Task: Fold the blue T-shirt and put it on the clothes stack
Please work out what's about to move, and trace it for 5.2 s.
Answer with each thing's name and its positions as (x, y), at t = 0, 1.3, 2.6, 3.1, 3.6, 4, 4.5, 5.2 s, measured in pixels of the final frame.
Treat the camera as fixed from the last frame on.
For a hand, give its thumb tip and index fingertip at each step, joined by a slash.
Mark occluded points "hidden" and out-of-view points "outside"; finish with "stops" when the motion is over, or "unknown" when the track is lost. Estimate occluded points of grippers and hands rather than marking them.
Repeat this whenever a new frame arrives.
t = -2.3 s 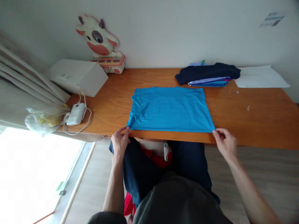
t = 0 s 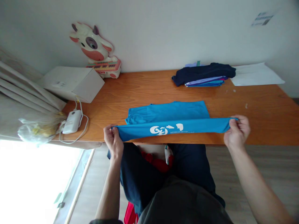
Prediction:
blue T-shirt with white print: (169, 121) (167, 115) (166, 116) (166, 116) (167, 122) stops
left hand: (114, 126)/(115, 127) (130, 111)/(128, 109) (128, 111)/(122, 111) (127, 110)/(127, 110) (162, 118)/(161, 108) (156, 119)/(154, 108) (144, 120)/(140, 110) (144, 124)/(140, 113)
right hand: (229, 119)/(234, 118) (202, 101)/(201, 101) (203, 99)/(202, 97) (198, 101)/(196, 97) (162, 117)/(160, 106) (164, 117)/(163, 106) (188, 112)/(189, 102) (188, 118)/(190, 107)

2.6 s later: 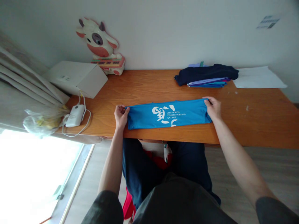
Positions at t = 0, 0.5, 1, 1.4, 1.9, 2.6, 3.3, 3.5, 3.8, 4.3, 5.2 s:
blue T-shirt with white print: (168, 114) (167, 115) (170, 120) stops
left hand: (130, 108)/(125, 108) (130, 107)/(130, 107) (163, 116)/(163, 107) (157, 117)/(156, 106) (146, 117)/(143, 107) (146, 122)/(143, 111) (146, 124)/(143, 112) (146, 121)/(144, 110) (146, 120)/(142, 110) (147, 123)/(143, 112) (156, 114)/(152, 105)
right hand: (205, 99)/(204, 98) (199, 102)/(198, 97) (164, 115)/(162, 105) (166, 115)/(165, 104) (189, 112)/(191, 102) (189, 117)/(191, 107) (191, 122)/(193, 110) (190, 119)/(192, 108) (190, 117)/(193, 107) (189, 122)/(190, 110) (174, 114)/(176, 102)

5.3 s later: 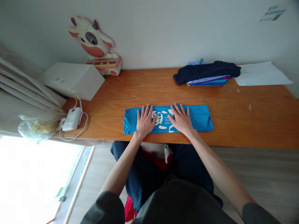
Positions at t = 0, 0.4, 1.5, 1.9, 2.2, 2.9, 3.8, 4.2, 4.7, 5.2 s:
blue T-shirt with white print: (167, 119) (167, 119) (167, 119) (167, 119) (167, 119) (167, 119) (167, 131) (157, 135) (176, 131) (178, 130)
left hand: (157, 116)/(153, 106) (157, 117)/(152, 106) (134, 117)/(123, 110) (127, 122)/(119, 116) (129, 138)/(116, 133) (136, 139)/(127, 137) (126, 147)/(129, 137) (110, 144)/(112, 132) (201, 181)/(197, 183) (178, 161)/(178, 165)
right hand: (169, 116)/(171, 103) (169, 119)/(171, 106) (195, 120)/(198, 109) (183, 118)/(184, 105) (147, 124)/(144, 114) (142, 129)/(141, 116) (178, 137)/(165, 130) (180, 128)/(165, 118) unknown

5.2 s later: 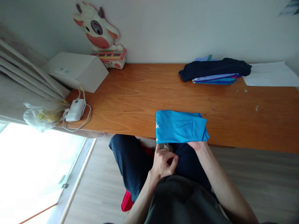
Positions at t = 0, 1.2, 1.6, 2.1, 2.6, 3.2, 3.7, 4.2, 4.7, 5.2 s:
left hand: (179, 157)/(178, 161) (177, 155)/(176, 164) (168, 151)/(172, 163) (160, 151)/(166, 163) (181, 125)/(176, 114) (176, 126)/(169, 113) (160, 135)/(158, 126) (162, 138)/(168, 146) (161, 120)/(161, 122) (164, 124)/(160, 118)

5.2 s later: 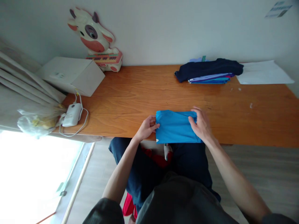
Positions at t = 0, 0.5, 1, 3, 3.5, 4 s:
blue T-shirt with white print: (178, 127) (179, 126) (178, 125) (176, 122) (177, 121) (210, 87)
left hand: (162, 124)/(159, 119) (164, 121)/(163, 120) (161, 120)/(161, 119) (160, 133)/(159, 113) (159, 130)/(158, 111) (145, 118)/(143, 110)
right hand: (190, 117)/(191, 109) (193, 123)/(197, 123) (193, 120)/(201, 114) (195, 124)/(191, 114) (195, 124)/(192, 112) (220, 88)/(217, 70)

